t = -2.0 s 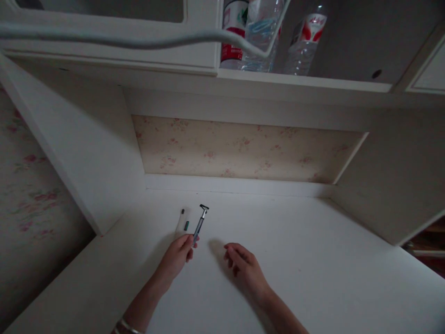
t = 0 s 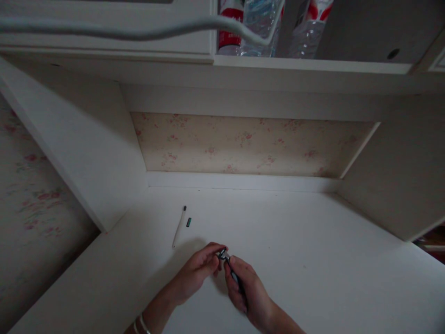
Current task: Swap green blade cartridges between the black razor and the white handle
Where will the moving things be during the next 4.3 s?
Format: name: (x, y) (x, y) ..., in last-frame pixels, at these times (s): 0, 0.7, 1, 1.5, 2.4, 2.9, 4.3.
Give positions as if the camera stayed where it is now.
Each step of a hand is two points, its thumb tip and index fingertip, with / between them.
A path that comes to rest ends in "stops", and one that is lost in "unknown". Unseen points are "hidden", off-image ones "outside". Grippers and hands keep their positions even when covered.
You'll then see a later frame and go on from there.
black and silver razor handle: (237, 279) (234, 275) (236, 270) (247, 243) (250, 240) (249, 239) (246, 243)
green blade cartridge: (222, 252) (223, 250) (218, 242) (217, 245) (220, 251) (220, 252) (230, 266)
left hand: (219, 258)/(227, 249) (221, 255)/(228, 247) (215, 247)/(222, 242) (218, 252)/(215, 239) (221, 260)/(217, 244) (222, 260)/(216, 245) (223, 265)/(229, 258)
right hand: (231, 257)/(229, 276) (231, 255)/(229, 273) (234, 253)/(232, 271) (245, 243)/(243, 234) (249, 238)/(246, 235) (249, 237)/(245, 235) (231, 258)/(235, 271)

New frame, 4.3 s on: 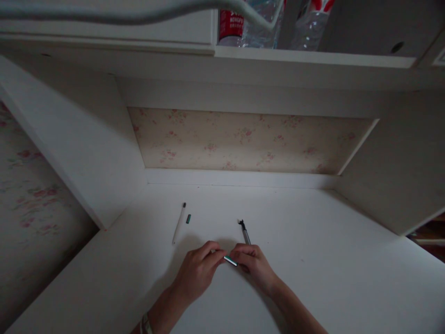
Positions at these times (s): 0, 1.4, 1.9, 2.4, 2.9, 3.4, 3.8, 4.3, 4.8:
green blade cartridge: (230, 261) (221, 244) (213, 239) (210, 236) (212, 236) stops
white toothbrush: (179, 224) (179, 224) (179, 224) (183, 217) (236, 250) (217, 262) (221, 256) (216, 264) (217, 265)
left hand: (223, 260)/(229, 253) (212, 249)/(216, 241) (203, 242)/(207, 235) (200, 241)/(204, 234) (204, 241)/(207, 235) stops
right hand: (231, 253)/(236, 266) (222, 259)/(229, 278) (177, 238)/(174, 235) (185, 226)/(184, 217) (235, 264)/(229, 253) (222, 267)/(218, 278) (225, 264)/(221, 278) (221, 270)/(217, 283) (221, 270)/(216, 282)

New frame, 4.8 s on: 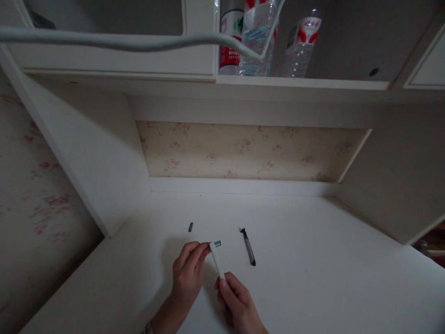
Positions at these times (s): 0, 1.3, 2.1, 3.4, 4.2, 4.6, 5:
right hand: (223, 276)/(218, 290) (221, 277)/(218, 291) (226, 270)/(220, 285) (228, 271)/(228, 288) (224, 274)/(225, 293) stops

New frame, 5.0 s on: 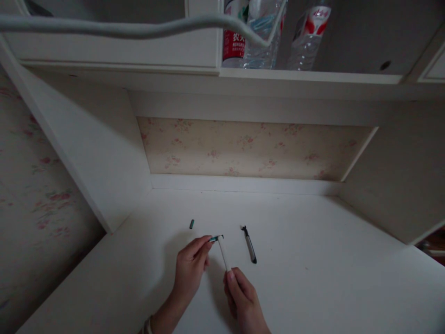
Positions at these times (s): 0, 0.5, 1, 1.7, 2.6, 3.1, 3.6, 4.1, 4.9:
green blade cartridge: (216, 238) (216, 238) (216, 238) (216, 239) (216, 241) (208, 238) (230, 268) (232, 271) (231, 260)
white toothbrush: (226, 263) (226, 263) (225, 264) (224, 265) (223, 268) (229, 261) (242, 253) (254, 251) (258, 251)
left hand: (210, 242)/(213, 238) (209, 241)/(211, 237) (209, 242)/(211, 236) (208, 242)/(209, 238) (209, 247)/(209, 245) (209, 242)/(212, 245) (228, 273)/(224, 283) (226, 272)/(225, 272) (228, 266)/(235, 258)
right hand: (228, 271)/(229, 289) (227, 272)/(226, 290) (227, 273)/(227, 290) (227, 274)/(225, 291) (226, 278)/(222, 294) (233, 272)/(229, 288) (235, 263)/(226, 256) (240, 259)/(239, 260) (243, 257)/(242, 260)

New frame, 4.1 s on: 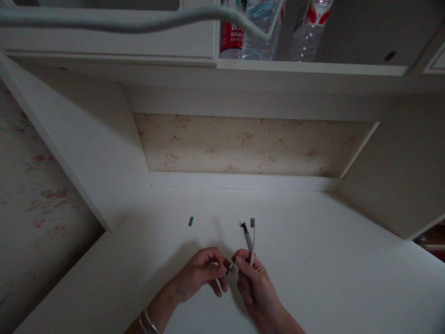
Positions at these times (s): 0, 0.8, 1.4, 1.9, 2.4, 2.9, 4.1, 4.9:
green blade cartridge: (230, 267) (230, 257) (218, 242) stops
white toothbrush: (253, 248) (256, 248) (228, 262) (226, 263) (226, 263) (227, 261) (229, 260) (224, 267)
left hand: (225, 269)/(223, 269) (226, 263)/(233, 254) (214, 250)/(215, 242) (214, 251)/(216, 242) (213, 248)/(218, 245) stops
right hand: (239, 256)/(237, 256) (241, 254)/(240, 256) (226, 269)/(220, 286) (225, 269)/(220, 286) (225, 268)/(220, 286) (225, 268)/(219, 285) (227, 266)/(220, 282) (224, 269)/(217, 286)

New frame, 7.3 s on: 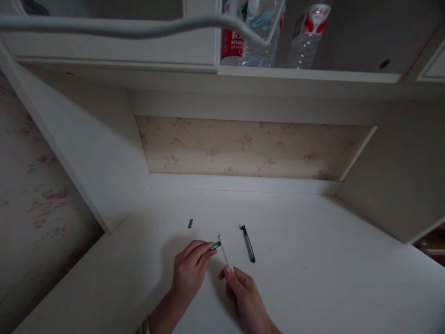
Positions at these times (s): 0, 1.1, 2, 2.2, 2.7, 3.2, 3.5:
white toothbrush: (227, 261) (227, 261) (223, 268) (236, 253) (284, 232) (296, 239) (294, 237)
right hand: (225, 268)/(218, 285) (227, 267)/(219, 285) (223, 271)/(215, 288) (235, 259)/(226, 271) (287, 239)/(285, 239) (304, 245)/(305, 253) (297, 242)/(302, 251)

